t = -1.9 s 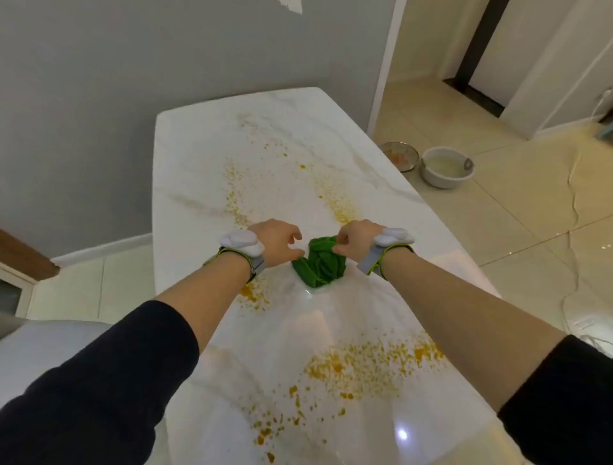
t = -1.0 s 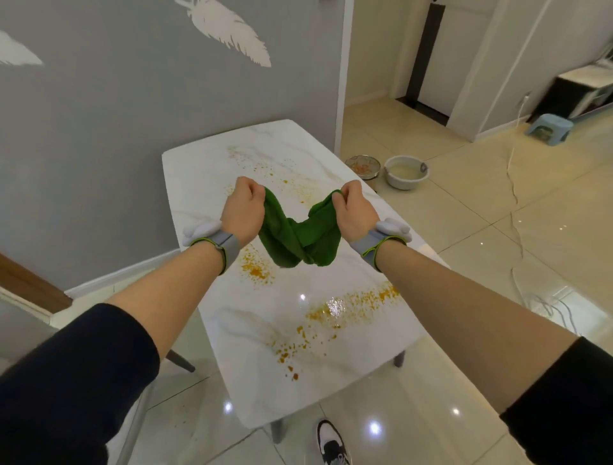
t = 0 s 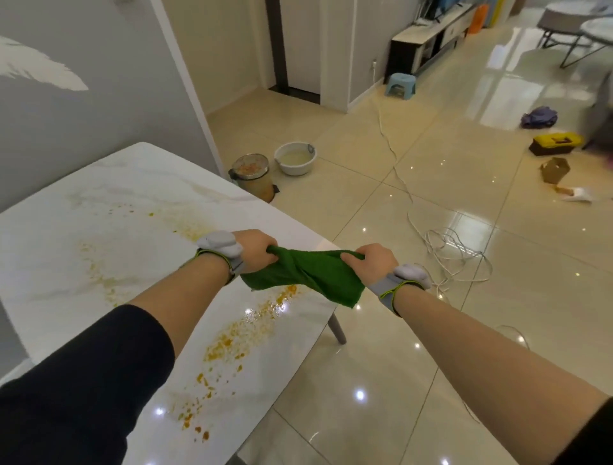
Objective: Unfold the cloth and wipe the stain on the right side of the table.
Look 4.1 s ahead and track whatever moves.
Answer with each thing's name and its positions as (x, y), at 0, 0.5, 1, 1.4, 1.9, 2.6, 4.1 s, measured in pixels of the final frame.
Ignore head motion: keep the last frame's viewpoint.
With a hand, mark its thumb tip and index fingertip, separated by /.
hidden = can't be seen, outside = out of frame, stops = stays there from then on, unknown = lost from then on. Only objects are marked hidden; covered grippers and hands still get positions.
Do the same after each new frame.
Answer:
green cloth: (308, 271) (309, 267) (313, 262) (318, 253) (314, 251) (299, 274) (288, 278)
left hand: (278, 252)/(273, 255) (297, 242)/(279, 246) (307, 245)/(311, 240) (318, 246)/(322, 239) (316, 245)/(319, 240) (294, 272)/(304, 266) (282, 286)/(292, 269)
right hand: (343, 254)/(353, 272) (339, 258)/(346, 273) (331, 270)/(340, 262) (334, 265)/(343, 252) (331, 268)/(337, 252) (319, 291)/(323, 274) (312, 295)/(316, 280)

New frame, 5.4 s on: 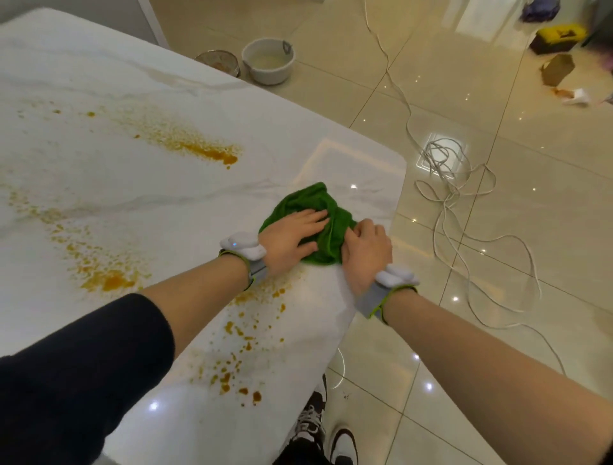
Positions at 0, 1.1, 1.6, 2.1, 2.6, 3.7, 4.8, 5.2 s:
green cloth: (316, 225) (276, 271) (271, 264) (262, 284) (258, 297) (229, 304) (176, 343) (172, 340)
left hand: (319, 240)/(329, 212) (278, 284)/(286, 251) (270, 283)/(281, 250) (261, 309)/(274, 272) (263, 323)/(275, 285) (233, 332)/(245, 297) (179, 370)/(192, 335) (176, 363)/(189, 329)
right hand: (349, 249)/(354, 245) (313, 297)/(319, 297) (310, 284)/(313, 280) (295, 305)/(303, 309) (295, 311)/(303, 315) (269, 320)/(272, 321) (214, 355)/(220, 353) (209, 344)/(219, 343)

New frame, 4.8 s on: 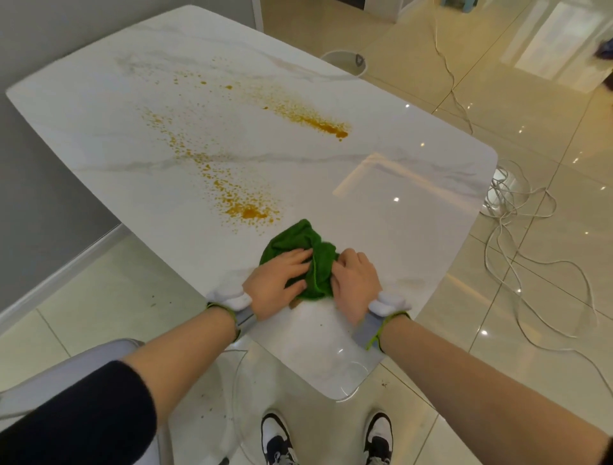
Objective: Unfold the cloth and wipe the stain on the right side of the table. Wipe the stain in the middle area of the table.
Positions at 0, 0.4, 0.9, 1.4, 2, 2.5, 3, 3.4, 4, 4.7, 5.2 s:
green cloth: (306, 259) (302, 257) (314, 266) (332, 280) (349, 298) (299, 293) (276, 303) (349, 332) (330, 328) (344, 307) (374, 227)
left hand: (309, 278)/(320, 255) (305, 274)/(317, 250) (320, 288)/(328, 262) (339, 305)/(348, 277) (356, 324)/(370, 294) (315, 310)/(314, 278) (296, 320)/(286, 294) (371, 371)/(376, 356) (341, 356)/(340, 345) (344, 323)/(354, 316) (368, 252)/(376, 246)
right hand: (336, 273)/(336, 276) (333, 264)/(336, 268) (346, 274)/(346, 278) (362, 288)/(362, 292) (380, 315)/(377, 316) (329, 290)/(325, 286) (304, 294)/(302, 296) (372, 316)/(360, 322) (355, 316)/(343, 307) (372, 331)/(370, 331) (406, 262)/(410, 237)

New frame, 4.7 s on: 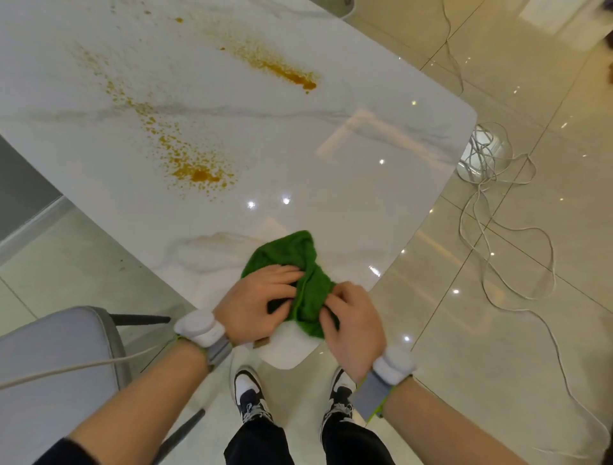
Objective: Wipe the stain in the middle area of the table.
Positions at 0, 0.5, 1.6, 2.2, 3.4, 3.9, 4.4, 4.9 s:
green cloth: (297, 281) (336, 195) (397, 70) (369, 54) (342, 48) (323, 61) (309, 64) (290, 78)
left hand: (295, 297)/(307, 290) (328, 222)/(338, 216) (398, 77)/(400, 63) (368, 57)/(371, 44) (338, 47)/(335, 51) (315, 60)/(314, 63) (301, 64)/(303, 64) (280, 79)/(282, 77)
right hand: (325, 305)/(324, 304) (368, 234)/(374, 207) (406, 84)/(414, 89) (377, 70)/(381, 72) (343, 57)/(351, 66) (325, 76)/(330, 82) (312, 73)/(316, 87) (293, 82)/(298, 91)

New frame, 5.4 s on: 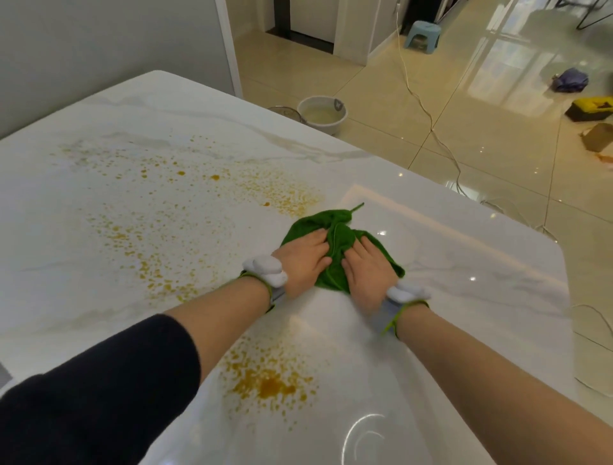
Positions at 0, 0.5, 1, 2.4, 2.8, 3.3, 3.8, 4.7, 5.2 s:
green cloth: (338, 246) (324, 284) (321, 302) (276, 319) (259, 365) (248, 378) (238, 394) (266, 365) (261, 355)
left hand: (329, 254)/(329, 244) (319, 302)/(319, 284) (322, 326)/(314, 311) (266, 333)/(268, 318) (241, 397)/(252, 370) (232, 416)/(236, 394) (222, 379)/(230, 371) (250, 349)/(253, 320) (253, 335)/(262, 310)
right hand: (346, 256)/(346, 251) (333, 299)/(329, 280) (333, 322)/(329, 306) (285, 333)/(285, 312) (270, 387)/(267, 355) (257, 406)/(260, 374) (253, 409)/(277, 367) (290, 369)/(298, 335) (266, 362)/(280, 322)

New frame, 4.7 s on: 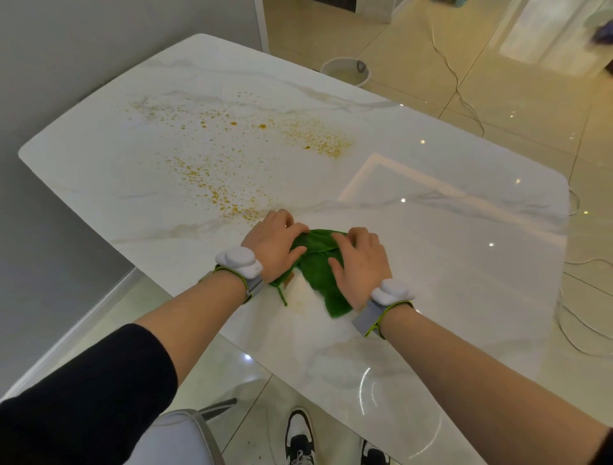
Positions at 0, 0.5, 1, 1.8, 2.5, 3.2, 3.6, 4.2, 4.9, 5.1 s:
green cloth: (316, 259) (311, 256) (303, 263) (281, 296) (266, 311) (243, 315) (253, 293) (289, 253) (377, 201) (396, 184)
left hand: (305, 246)/(305, 228) (305, 241)/(310, 224) (296, 251)/(301, 235) (282, 279)/(284, 263) (254, 308)/(271, 282) (236, 310)/(244, 293) (246, 288)/(254, 266) (283, 245)/(293, 225) (366, 200)/(379, 192) (392, 185)/(405, 172)
right hand: (334, 262)/(340, 239) (316, 257)/(324, 234) (306, 265)/(316, 244) (290, 302)/(294, 274) (278, 323)/(278, 292) (246, 333)/(249, 307) (262, 305)/(263, 277) (298, 265)/(298, 239) (384, 225)/(389, 211) (396, 197)/(412, 172)

